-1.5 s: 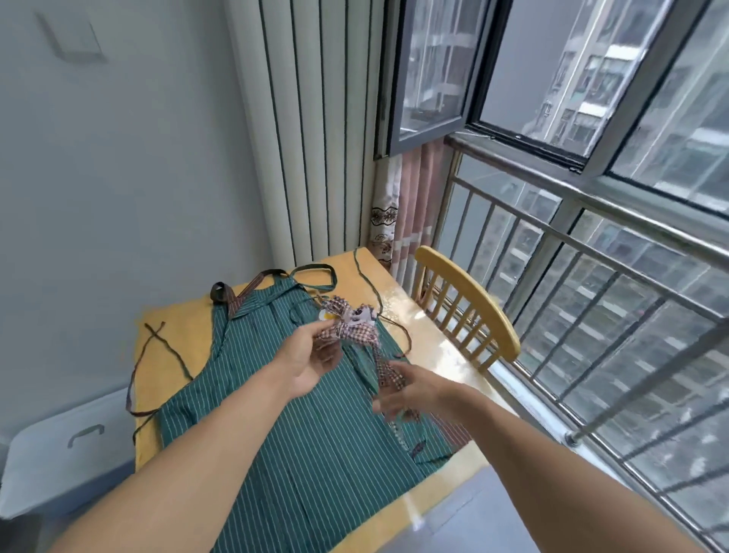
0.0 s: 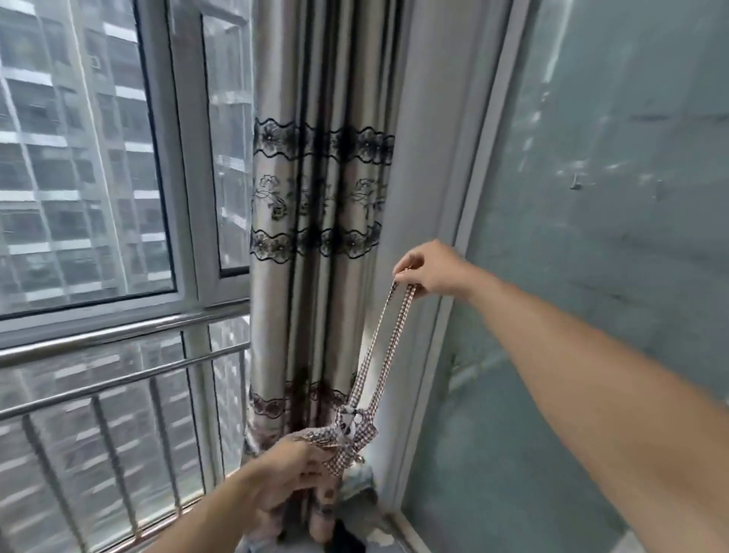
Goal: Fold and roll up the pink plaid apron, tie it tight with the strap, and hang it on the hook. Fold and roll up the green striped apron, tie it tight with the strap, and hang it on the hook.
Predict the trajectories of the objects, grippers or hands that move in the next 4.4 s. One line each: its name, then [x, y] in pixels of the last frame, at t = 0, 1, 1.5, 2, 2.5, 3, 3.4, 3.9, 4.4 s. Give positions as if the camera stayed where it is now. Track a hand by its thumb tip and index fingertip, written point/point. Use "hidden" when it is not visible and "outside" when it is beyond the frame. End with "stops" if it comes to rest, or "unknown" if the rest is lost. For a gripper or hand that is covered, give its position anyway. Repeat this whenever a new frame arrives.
pink plaid apron bundle: [346, 437] [622, 316] [594, 306] [617, 328] hidden hidden hidden hidden hidden
left hand: [333, 466]/[337, 451] [643, 197]/[646, 196] [642, 201]/[641, 200] [623, 230]/[610, 224] [303, 319]/[292, 319] unknown
right hand: [398, 281]/[397, 279] [656, 177]/[655, 172] [675, 182]/[659, 183] [636, 160]/[620, 165] [306, 271]/[300, 271] unknown

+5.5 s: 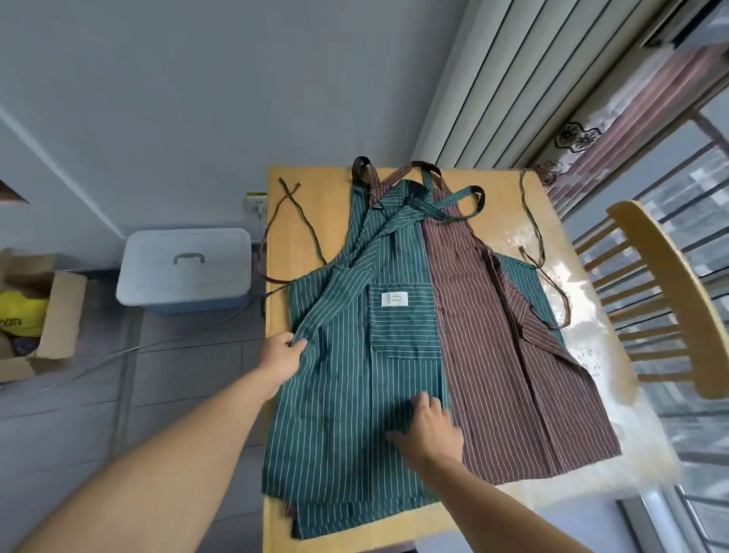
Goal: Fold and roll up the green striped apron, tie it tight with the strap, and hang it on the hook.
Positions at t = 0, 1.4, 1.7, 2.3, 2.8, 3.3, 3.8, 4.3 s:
green striped apron: [367, 348] [394, 385] [391, 387] [394, 347] [386, 288] [377, 316] [382, 305] [405, 264]
left hand: [305, 337]/[289, 332] [343, 473]/[313, 435] [342, 466]/[311, 433] [363, 303]/[355, 307] [334, 200]/[331, 209] [239, 257]/[197, 259] [303, 287]/[301, 287] [378, 254]/[370, 228]
right hand: [385, 432]/[419, 396] [460, 463]/[474, 444] [469, 478]/[476, 451] [434, 339]/[430, 315] [383, 334]/[373, 294] [401, 295]/[413, 272] [435, 318]/[442, 321] [427, 211]/[447, 214]

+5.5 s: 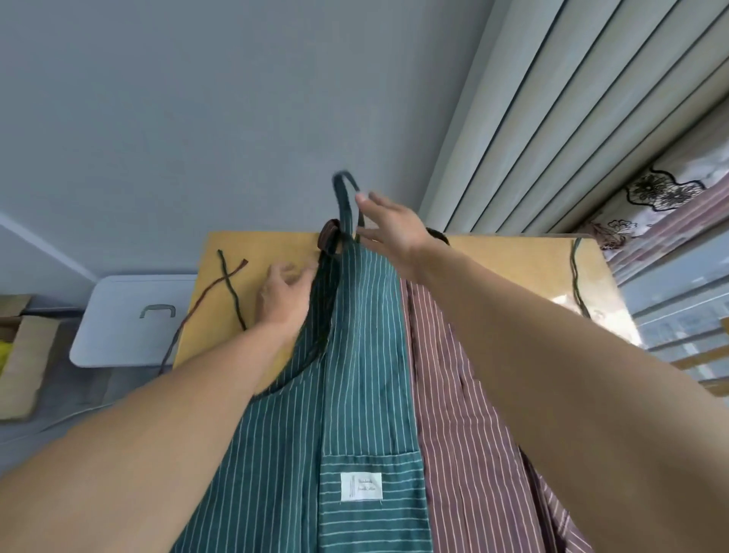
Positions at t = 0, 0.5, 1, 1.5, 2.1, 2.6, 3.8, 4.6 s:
green striped apron: [342, 439] [330, 449] [335, 434] [328, 472] outside outside outside outside
left hand: [309, 261]/[293, 265] [303, 322]/[327, 299] [317, 266]/[314, 224] [328, 484]/[332, 421] outside outside outside outside
right hand: [357, 198]/[372, 197] [369, 344]/[380, 304] [371, 355]/[381, 318] [368, 367]/[382, 324] outside outside outside outside

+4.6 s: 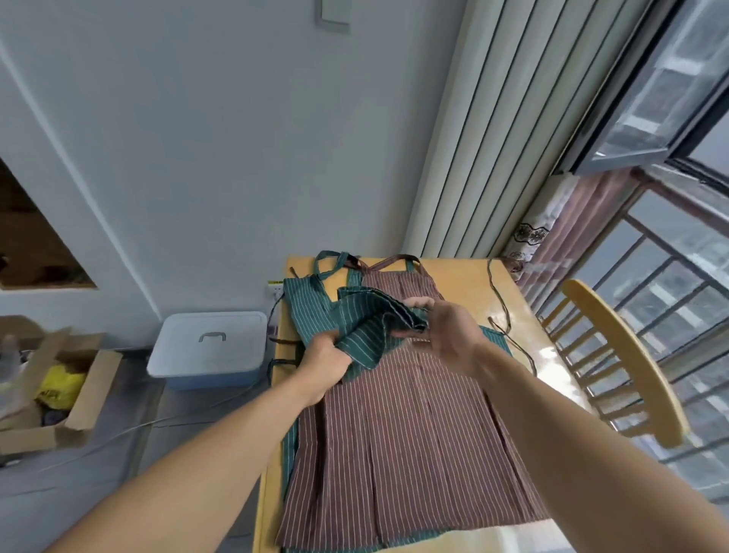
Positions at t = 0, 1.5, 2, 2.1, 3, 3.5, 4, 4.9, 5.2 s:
green striped apron: [359, 323] [396, 427] [394, 412] [394, 411] [389, 416] [383, 407] [386, 392] [378, 420] [378, 424]
left hand: [364, 340]/[365, 344] [361, 364]/[336, 363] [361, 354]/[350, 356] [358, 354]/[348, 360] [355, 368]/[348, 348] [403, 421]/[397, 383] [426, 494]/[412, 421] [359, 386]/[343, 387] [358, 414]/[344, 405]
right hand: [427, 313]/[405, 311] [405, 350]/[405, 357] [382, 342]/[392, 342] [384, 339]/[390, 339] [364, 371]/[350, 354] [418, 415]/[429, 406] [442, 423]/[429, 412] [397, 410]/[399, 407] [402, 416]/[404, 411]

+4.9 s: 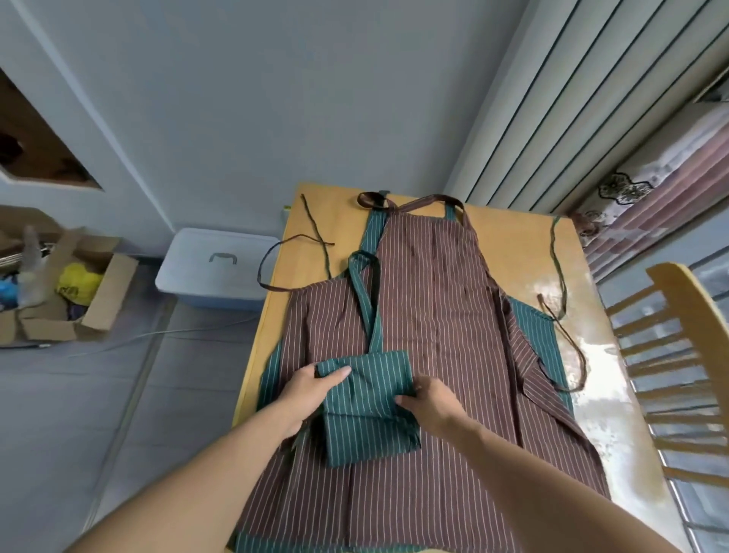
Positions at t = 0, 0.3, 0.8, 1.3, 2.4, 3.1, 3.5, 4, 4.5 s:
green striped apron: [368, 408] [370, 408] [368, 406] [377, 405] [363, 383] [360, 378] [365, 379] [397, 405] [410, 375]
left hand: [349, 368]/[333, 361] [345, 397]/[331, 381] [159, 441]/[147, 441] [374, 415]/[374, 378] [348, 406]/[330, 371] [336, 371]/[317, 359] [350, 387]/[339, 361] [413, 394]/[403, 391] [428, 385]/[403, 353]
right hand: [394, 399]/[398, 393] [401, 401]/[405, 393] [415, 400]/[409, 385] [405, 388]/[416, 361] [404, 383]/[402, 384] [386, 368]/[406, 364] [387, 361]/[388, 354] [400, 350]/[402, 359] [415, 353]/[408, 355]

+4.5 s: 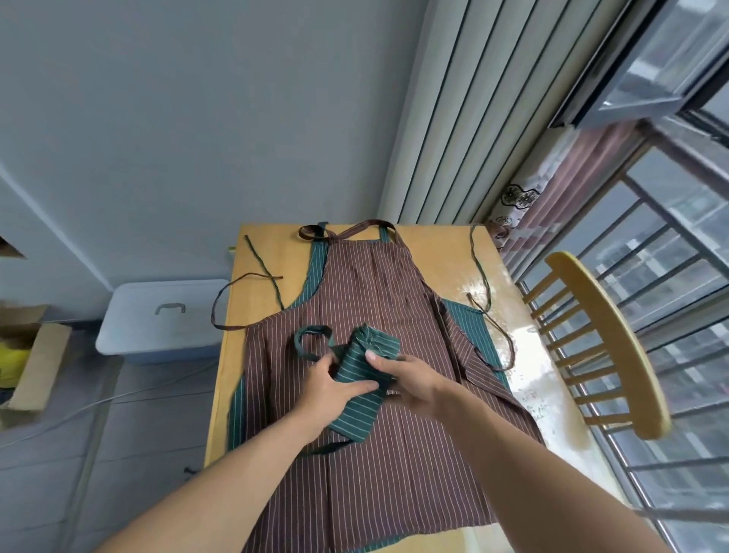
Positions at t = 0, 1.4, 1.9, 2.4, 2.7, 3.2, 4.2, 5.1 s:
green striped apron: [364, 380] [372, 373] [366, 376] [366, 382] [373, 382] [381, 396] [420, 403] [442, 369]
left hand: [380, 384]/[356, 362] [358, 363]/[360, 364] [354, 361]/[358, 368] [349, 376]/[356, 378] [345, 383]/[356, 369] [361, 398]/[380, 384] [423, 388]/[422, 385] [453, 353]/[448, 349]
right hand: [365, 359]/[361, 363] [367, 405]/[383, 339] [372, 378]/[373, 342] [372, 399]/[365, 387] [381, 382]/[381, 380] [395, 388]/[405, 375] [438, 369]/[444, 383] [483, 370]/[467, 354]

